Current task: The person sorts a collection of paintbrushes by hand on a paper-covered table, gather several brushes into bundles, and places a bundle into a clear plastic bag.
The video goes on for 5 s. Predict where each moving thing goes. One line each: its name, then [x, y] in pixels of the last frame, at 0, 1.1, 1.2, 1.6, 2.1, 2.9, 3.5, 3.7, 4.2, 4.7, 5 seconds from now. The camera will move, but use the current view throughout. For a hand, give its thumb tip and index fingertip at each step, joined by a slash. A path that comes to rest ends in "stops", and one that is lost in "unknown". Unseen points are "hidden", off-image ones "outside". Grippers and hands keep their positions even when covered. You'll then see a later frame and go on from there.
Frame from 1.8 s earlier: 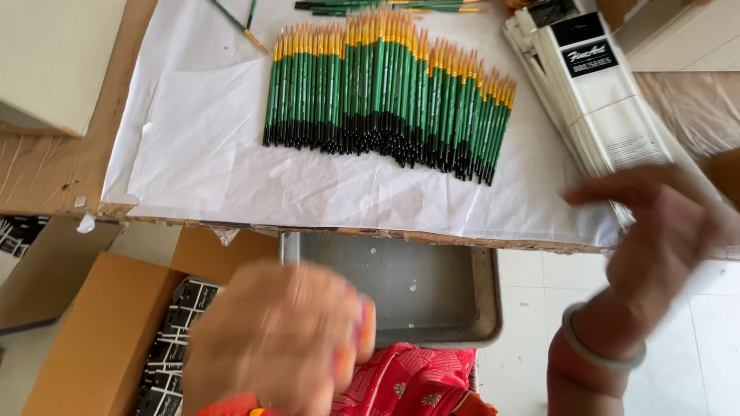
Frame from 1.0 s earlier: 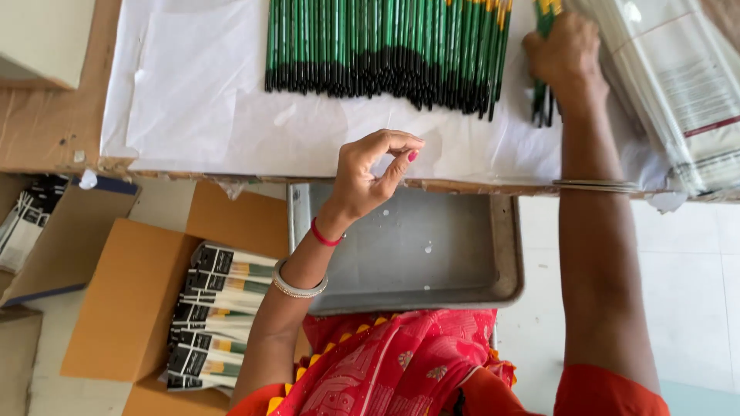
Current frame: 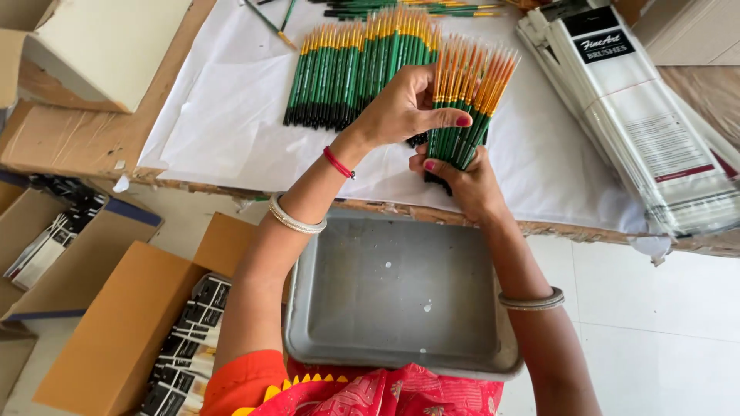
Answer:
bundle of green paintbrushes: [465, 110] [479, 118] [478, 115] [484, 112] stops
left hand: [463, 117]/[470, 93] [474, 108]/[477, 96] [472, 102]/[479, 92] [466, 99]/[467, 89] [465, 103]/[461, 95] [473, 113]/[477, 101] [462, 89]/[478, 88] [466, 96]/[473, 92] [463, 92]/[474, 87] [455, 79]/[477, 84] [463, 96]/[478, 83]
right hand: [426, 163]/[422, 151] [430, 160]/[429, 145] [430, 160]/[430, 143] [431, 157]/[434, 142] [435, 156]/[437, 141] [430, 160]/[433, 144] [431, 159]/[433, 140] [432, 159]/[434, 141] [436, 155]/[434, 141] [443, 150]/[434, 138] [442, 149]/[434, 137]

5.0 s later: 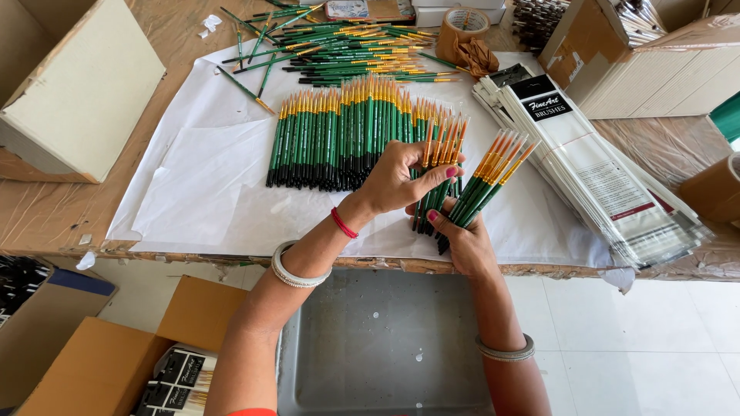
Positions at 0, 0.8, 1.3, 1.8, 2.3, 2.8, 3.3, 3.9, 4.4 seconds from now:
single green paintbrush: hidden hidden hidden [449, 177] [428, 167] [418, 146] [410, 146] stops
left hand: [453, 170]/[462, 158] [460, 191]/[459, 175] [456, 179]/[463, 177] [438, 147]/[444, 153] [435, 148]/[428, 146] [414, 124]/[427, 123] [418, 128]/[405, 132] stops

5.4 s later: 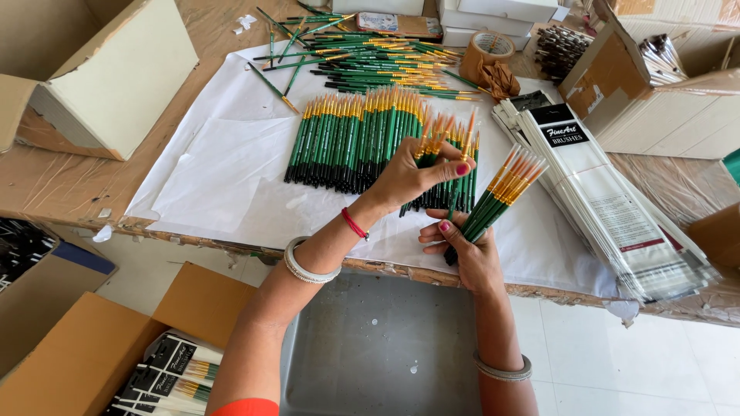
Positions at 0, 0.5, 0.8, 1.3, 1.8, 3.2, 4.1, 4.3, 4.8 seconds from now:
bundle of green paintbrushes: [493, 205] [496, 212] [494, 216] [495, 226] [520, 207] [492, 201] [494, 204] [493, 201] [496, 196]
single green paintbrush: [462, 162] [321, 75] [284, 139] outside outside stops
left hand: [464, 167]/[469, 165] [337, 85]/[329, 83] [299, 139]/[289, 130] outside [486, 120]/[507, 150] [484, 237]/[483, 227] [491, 180]/[499, 182] [499, 197]/[501, 183] [495, 186]/[506, 178]
right hand: [444, 221]/[431, 211] [452, 223]/[436, 230] [450, 224]/[436, 232] [452, 232]/[439, 240] [492, 214]/[474, 216] [447, 235]/[448, 223] stops

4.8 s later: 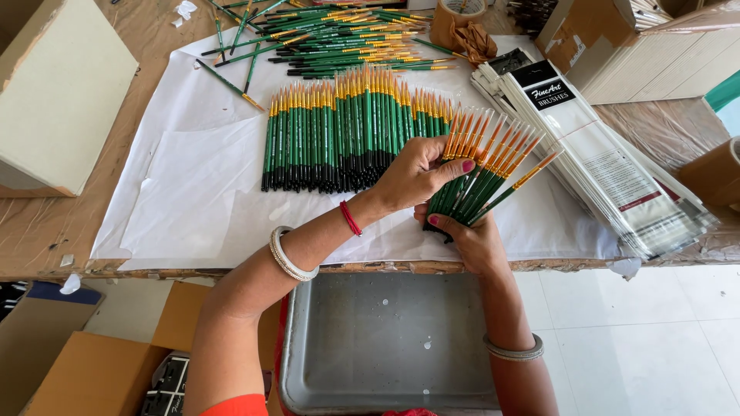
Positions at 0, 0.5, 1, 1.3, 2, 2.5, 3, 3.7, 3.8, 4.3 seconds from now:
left hand: [472, 168]/[482, 156] [469, 167]/[480, 157] [471, 175]/[473, 159] [471, 185]/[471, 166] [461, 164]/[455, 152] [445, 159]/[446, 154] [447, 154]/[451, 151] [443, 164]/[436, 161] [443, 166]/[435, 163] [450, 181]/[444, 174]

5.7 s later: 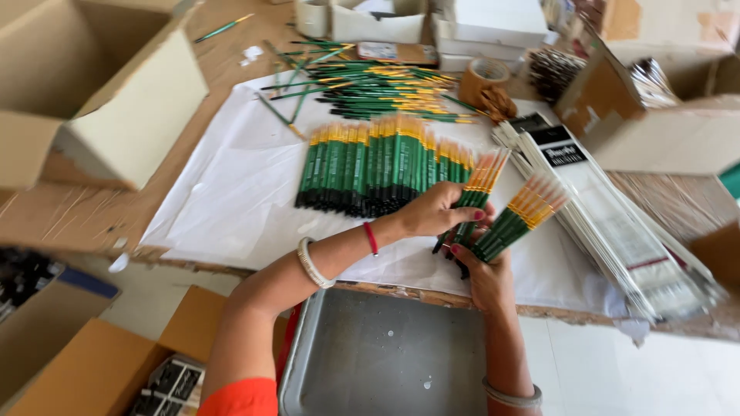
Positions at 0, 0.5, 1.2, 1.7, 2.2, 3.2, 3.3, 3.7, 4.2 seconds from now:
bundle of green paintbrushes: [511, 224] [498, 199] [457, 208] [460, 208] [458, 208] [406, 204] [392, 204] [207, 188] [211, 200]
small bunch of green paintbrushes: [472, 199] [359, 199] [192, 168] stops
left hand: [484, 213]/[490, 209] [373, 202]/[356, 204] [355, 168]/[361, 153] [477, 199]/[478, 197] [470, 196]/[472, 188] [418, 199]/[411, 175] [407, 203]/[404, 190] [251, 195]/[213, 186] [242, 209]/[227, 191]
right hand: [454, 247]/[466, 216] [475, 217]/[461, 222] [432, 240]/[427, 234] [427, 244]/[423, 233] [423, 243]/[421, 231] [438, 231]/[432, 222] [441, 229]/[434, 222] [469, 219]/[450, 220] [495, 173]/[495, 179]

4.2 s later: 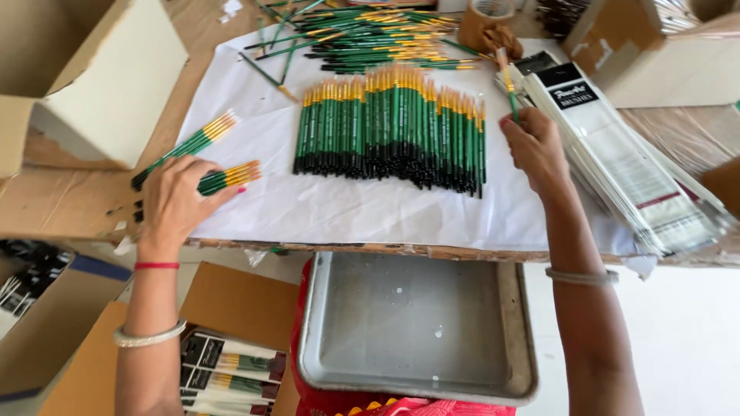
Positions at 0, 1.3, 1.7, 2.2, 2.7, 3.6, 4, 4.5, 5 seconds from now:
bundle of green paintbrushes: [202, 185] [183, 192] stops
bundle of green paintbrushes: hidden [462, 192] [475, 183] [477, 184] [477, 185] [504, 182] [514, 154] [516, 171] [467, 184]
small bunch of green paintbrushes: hidden hidden hidden hidden hidden [438, 162] [385, 190] [244, 204] [237, 211]
left hand: [238, 191]/[218, 173] [380, 171]/[391, 153] [483, 169]/[488, 156] [479, 178]/[485, 153] [473, 179]/[472, 166] [453, 163]/[457, 162] [390, 194]/[374, 193] [281, 216]/[253, 191] [307, 195]/[301, 184]
right hand: [503, 124]/[504, 131] [430, 222]/[424, 219] [437, 218]/[432, 202] [435, 218]/[433, 202] [435, 220]/[431, 205] [446, 207]/[444, 188] [491, 182]/[467, 187] [499, 188]/[491, 197] [439, 220]/[430, 213]

